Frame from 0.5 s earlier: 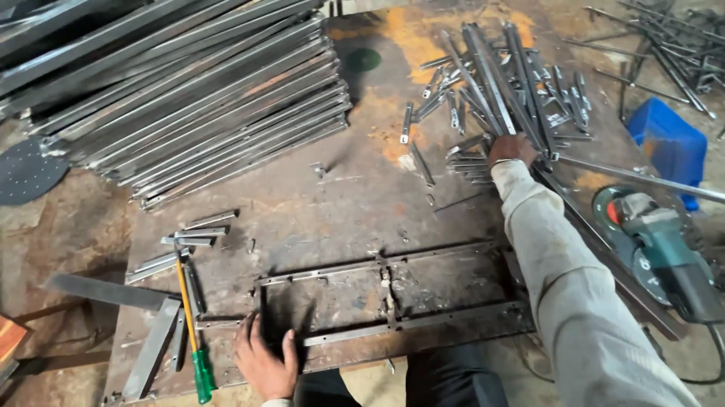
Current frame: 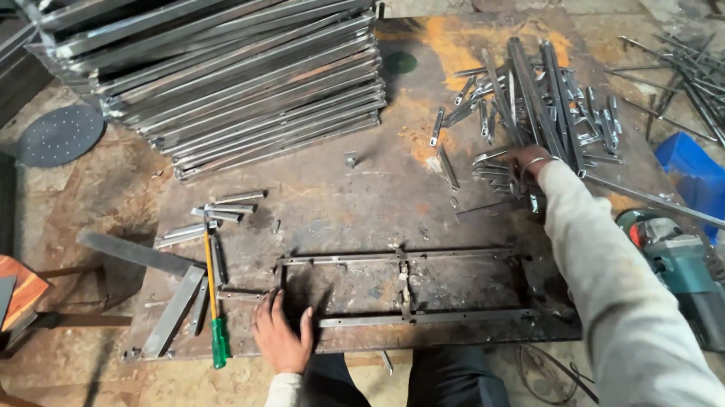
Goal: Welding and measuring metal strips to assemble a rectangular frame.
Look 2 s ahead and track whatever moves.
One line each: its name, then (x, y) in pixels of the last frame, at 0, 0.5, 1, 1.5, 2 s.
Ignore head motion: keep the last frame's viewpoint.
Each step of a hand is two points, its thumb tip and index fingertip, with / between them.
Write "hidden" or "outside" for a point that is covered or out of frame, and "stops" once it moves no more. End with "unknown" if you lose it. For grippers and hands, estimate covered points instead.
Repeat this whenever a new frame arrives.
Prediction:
long metal strips: (521, 113) (466, 207) (431, 210) (407, 183) (448, 156)
right hand: (510, 157)/(514, 165) (507, 297)/(503, 292) (503, 273)/(520, 259) (450, 225)/(457, 213) (509, 170)/(509, 149)

